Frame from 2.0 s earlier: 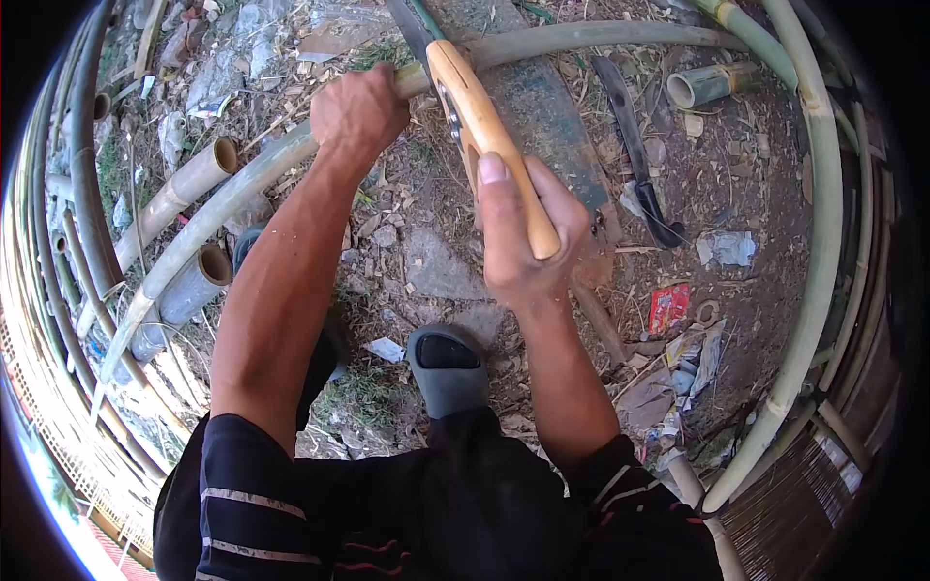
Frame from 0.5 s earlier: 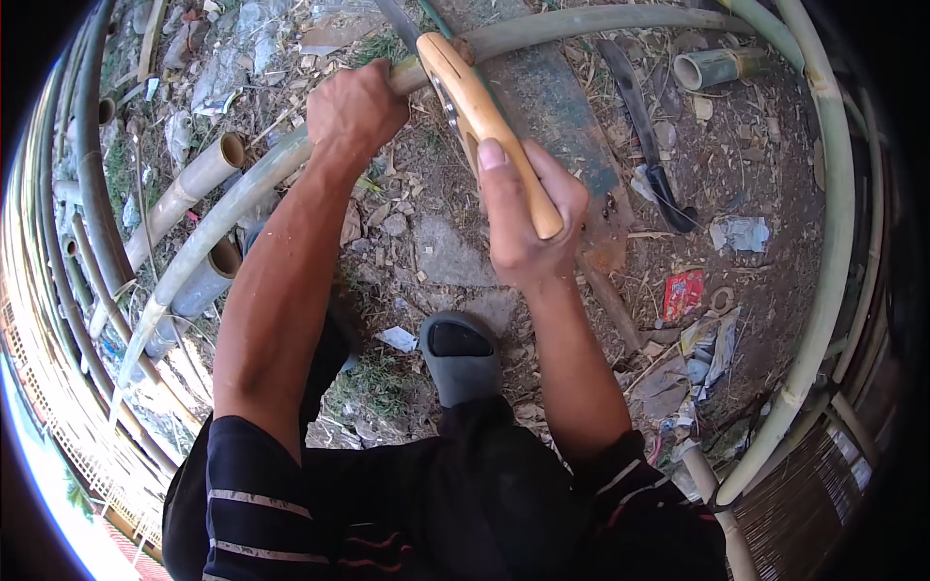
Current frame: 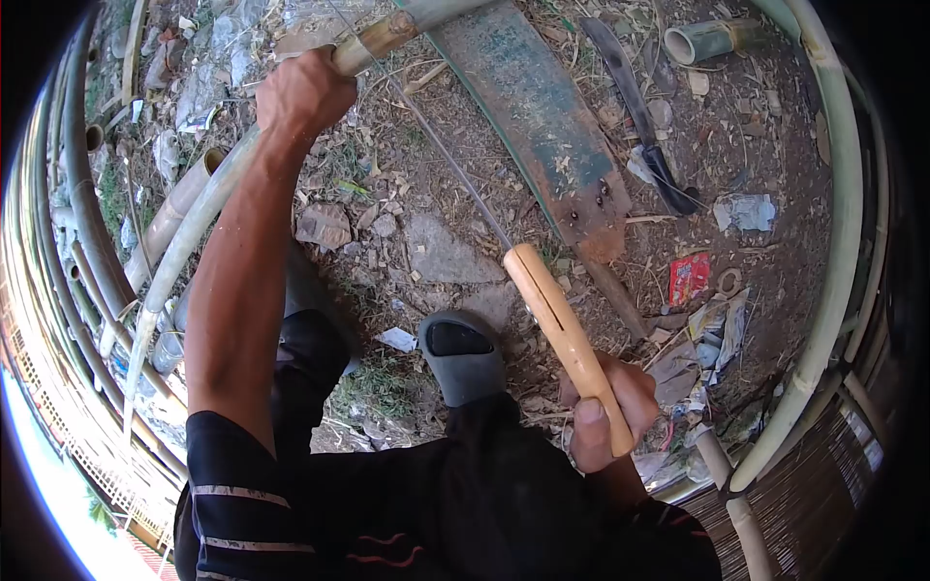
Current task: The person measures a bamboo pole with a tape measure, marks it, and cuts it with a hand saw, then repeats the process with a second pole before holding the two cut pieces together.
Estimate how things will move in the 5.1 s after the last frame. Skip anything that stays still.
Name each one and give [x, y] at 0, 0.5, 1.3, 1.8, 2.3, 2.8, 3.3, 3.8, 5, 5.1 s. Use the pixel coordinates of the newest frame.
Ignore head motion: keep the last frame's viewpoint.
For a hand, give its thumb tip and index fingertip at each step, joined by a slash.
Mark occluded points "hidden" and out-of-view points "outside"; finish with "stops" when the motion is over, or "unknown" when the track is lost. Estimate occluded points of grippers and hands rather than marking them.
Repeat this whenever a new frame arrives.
hand saw with wooden handle: [509, 250] [437, 131] [478, 193] [439, 128] [484, 104] [514, 127] [661, 264] [604, 228] stops
long green bamboo pole: [189, 232] [200, 277] [164, 256] [132, 306] [223, 356] hidden [156, 520] [241, 419] [120, 527] [117, 535]
shorter grey-green bamboo section: [458, 4] [578, 21] outside [525, 10] stops
left hand: [337, 73]/[330, 65] [367, 116]/[361, 104] [345, 81]/[332, 78] [351, 122]/[341, 117] [359, 139]/[355, 111] [223, 74]/[179, 54] [530, 347]/[470, 249] [242, 398]/[219, 327] [212, 497]/[204, 494] [214, 502]/[205, 499]
right hand: [589, 408]/[573, 380] [498, 271]/[504, 282] [559, 346]/[545, 326] [537, 274]/[510, 279] [587, 246]/[554, 265] [580, 311]/[563, 304] [594, 354]/[627, 336] [450, 299]/[382, 245] [131, 265]/[109, 274] [108, 285]/[88, 295]

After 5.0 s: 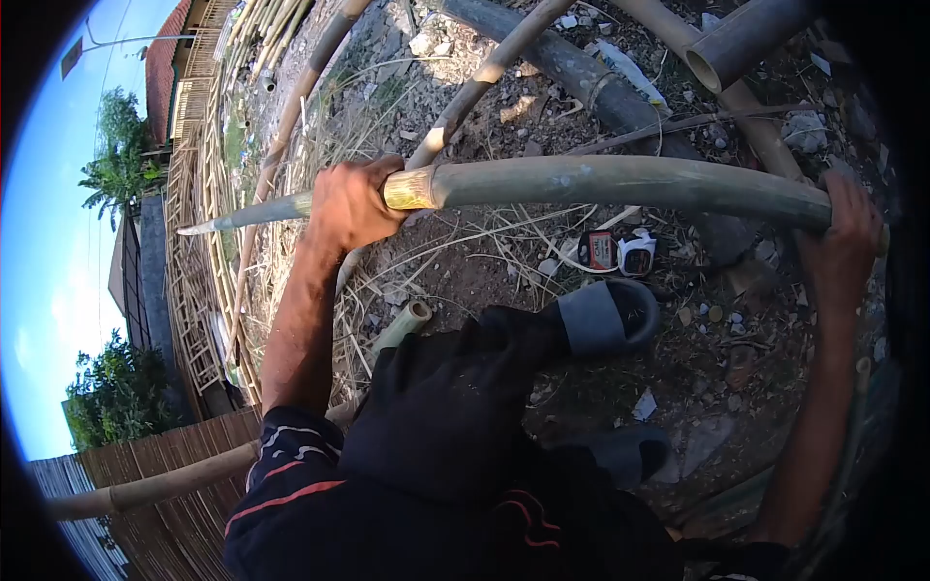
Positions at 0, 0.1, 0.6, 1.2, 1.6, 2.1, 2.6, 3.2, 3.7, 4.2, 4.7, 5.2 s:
long green bamboo pole: [450, 184] [426, 172] outside [680, 228] stops
long pale tan bamboo pole: [472, 94] [472, 94] [472, 94] [477, 94] [575, 223] [471, 298] [433, 284] [498, 151] [572, 153] [713, 288] [750, 393] [741, 394]
left hand: [402, 199]/[398, 179] [384, 195]/[379, 174] [337, 170]/[317, 150] [423, 172]/[413, 163] [471, 307]/[470, 294] [380, 313]/[389, 319] [342, 282]/[359, 285] [335, 99]/[359, 99] [460, 46]/[476, 55] [674, 271]/[713, 247] [704, 350]/[750, 310] [688, 298]/[703, 295]
right hand: [814, 202]/[825, 173] [796, 128]/[803, 95] [665, 187]/[699, 105] [727, 239]/[782, 163] [700, 159]/[693, 138] [711, 179]/[699, 160] [781, 122]/[810, 124] [835, 420]/[859, 409] [751, 454]/[765, 447] [763, 384]/[771, 376] [780, 486]/[787, 477] [749, 491]/[773, 503]

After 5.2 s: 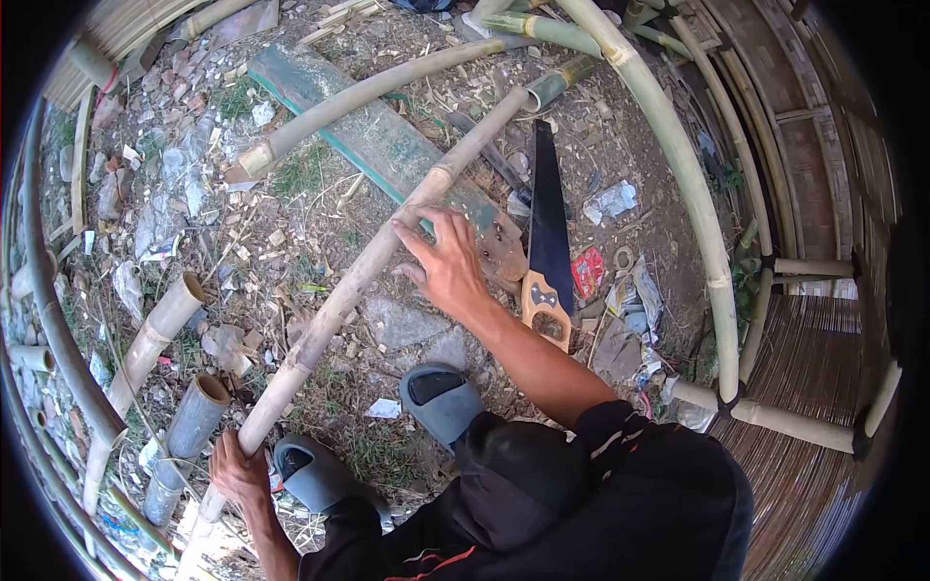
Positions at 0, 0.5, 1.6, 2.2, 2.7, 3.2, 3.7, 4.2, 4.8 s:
long pale tan bamboo pole: [334, 312] [298, 299] [249, 368] [253, 372] [255, 367] [261, 344] [278, 339] [279, 338] [327, 290]
left hand: [252, 441]/[238, 440] [241, 426]/[220, 423] [241, 417]/[212, 412] [246, 423]/[214, 415] [246, 422]/[216, 415] [246, 418]/[215, 411] [246, 418]/[214, 413] [243, 418]/[215, 412] [155, 429]/[156, 426]
right hand: [403, 270]/[398, 228] [378, 258]/[364, 216] [371, 248]/[352, 216] [382, 248]/[361, 219] [380, 248]/[361, 220] [369, 242]/[350, 206] [382, 250]/[362, 219] [379, 252]/[361, 216] [367, 265]/[368, 222]

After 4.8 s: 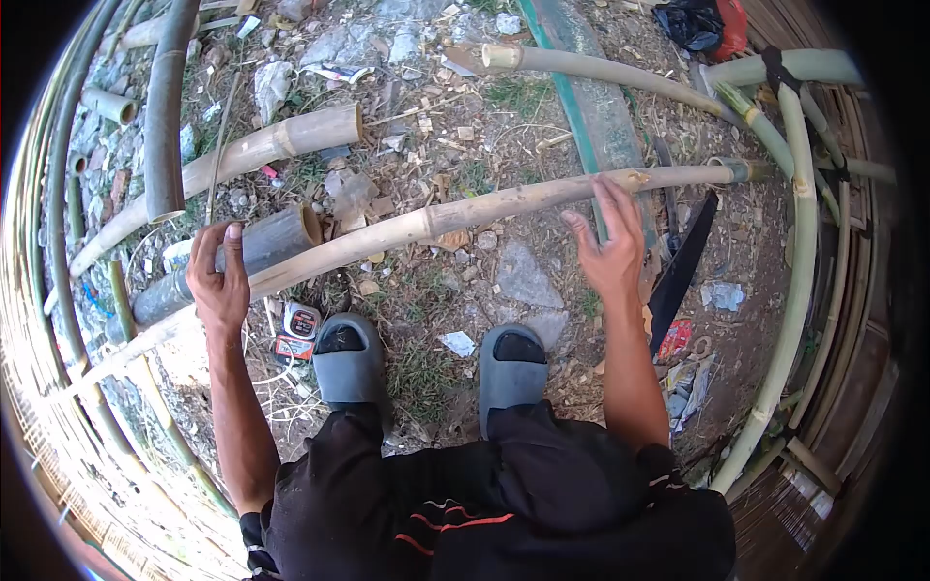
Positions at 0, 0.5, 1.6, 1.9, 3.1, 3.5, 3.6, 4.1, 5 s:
tape measure on a black card: [298, 330] [298, 330] [349, 355] [388, 368] [394, 382] [431, 302] [455, 282] [443, 272] [282, 323]
left hand: [234, 226]/[233, 224] [221, 283]/[221, 292] [394, 381]/[365, 342] [411, 352]/[403, 324] [450, 336]/[431, 355] [545, 256]/[508, 289] [565, 244]/[532, 274] [539, 231]/[513, 260] [323, 255]/[309, 269]
right hand: [569, 213]/[595, 180] [521, 232]/[533, 199] [392, 391]/[384, 342] [426, 346]/[416, 336] [782, 258]/[763, 256] [628, 239]/[608, 239] [628, 221]/[613, 225] [652, 195]/[642, 200] [592, 197]/[592, 199]

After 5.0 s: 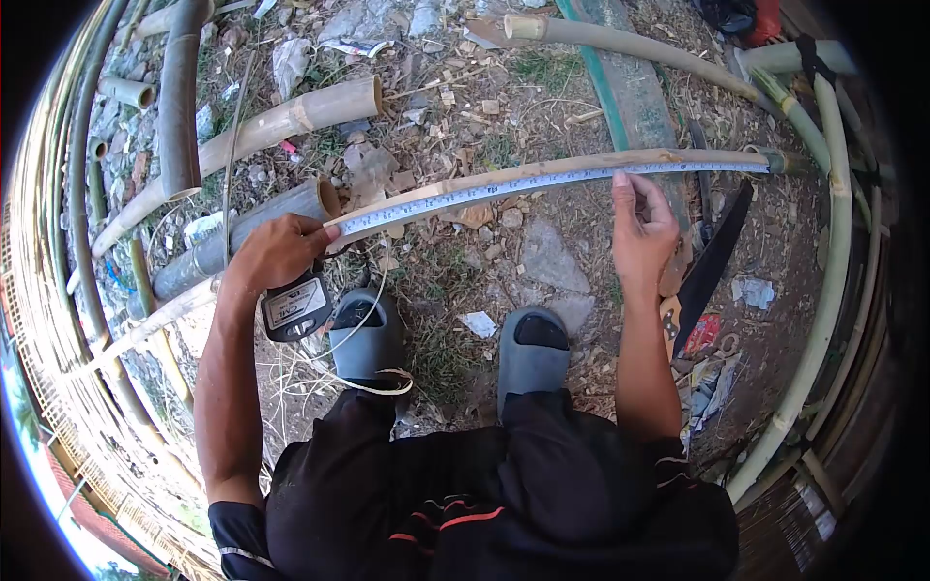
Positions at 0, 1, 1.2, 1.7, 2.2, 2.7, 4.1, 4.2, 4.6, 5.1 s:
hand saw with wooden handle: [697, 283] [697, 283] [697, 283] [697, 283] [697, 283] [697, 283] [697, 283] [697, 283] [703, 293] [700, 316]
long pale tan bamboo pole: [400, 206] [400, 206] [400, 206] [400, 206] [363, 230] [358, 229] [392, 215] [418, 203] [452, 198] [537, 157]
tape measure on a black card: [295, 298] [279, 311] [280, 313] [276, 315] [334, 362] [380, 359] [440, 325] stops
left hand: [336, 229]/[323, 243] [289, 244]/[277, 257] [290, 246]/[278, 259] [289, 247]/[277, 259] [387, 308]/[378, 319] [417, 310]/[406, 296] [378, 205]/[375, 223] [406, 200]/[403, 223] [521, 194]/[501, 222] [630, 149]/[599, 170]
right hand: [621, 175]/[621, 177] [358, 220]/[380, 211] [355, 221]/[379, 211] [356, 220]/[381, 205] [360, 216]/[396, 210] [360, 216]/[393, 206] [632, 242]/[661, 229] [679, 293]/[702, 291] [654, 341]/[684, 338] [640, 377]/[654, 381]

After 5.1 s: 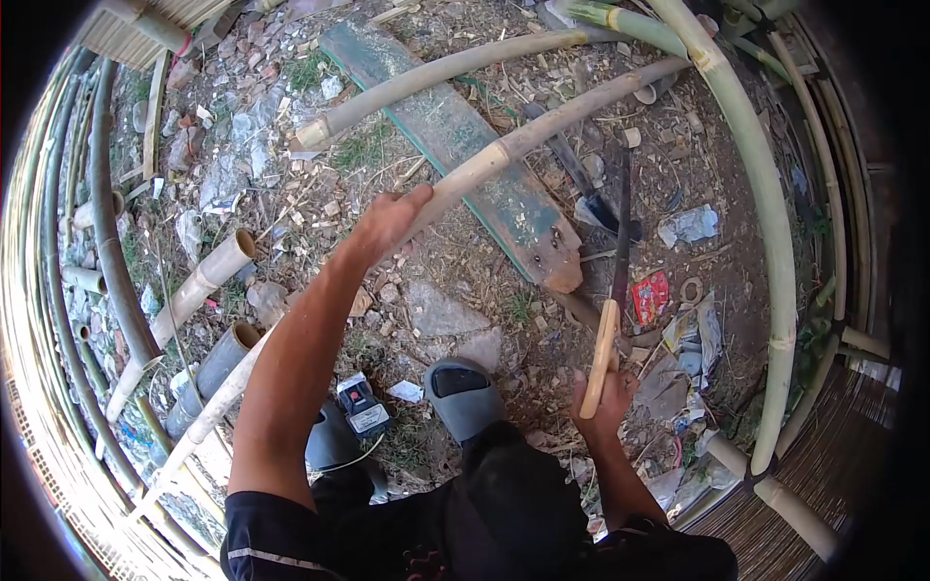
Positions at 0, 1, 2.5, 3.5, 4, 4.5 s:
hand saw with wooden handle: [618, 290] [468, 236] [456, 242] [437, 243] [481, 284] [509, 312]
long pale tan bamboo pole: [421, 215] [405, 205] [404, 228] [392, 227] [413, 226] [412, 219]
left hand: [428, 189]/[424, 218] [404, 204]/[396, 209] [412, 243]/[395, 223] [390, 238]/[379, 228] [409, 240]/[402, 232] [405, 239]/[402, 227]
right hand: [573, 381]/[590, 380] [540, 355]/[532, 342] [508, 331]/[507, 332] [498, 343]/[498, 340] [545, 380]/[537, 374] [573, 400]/[560, 391]

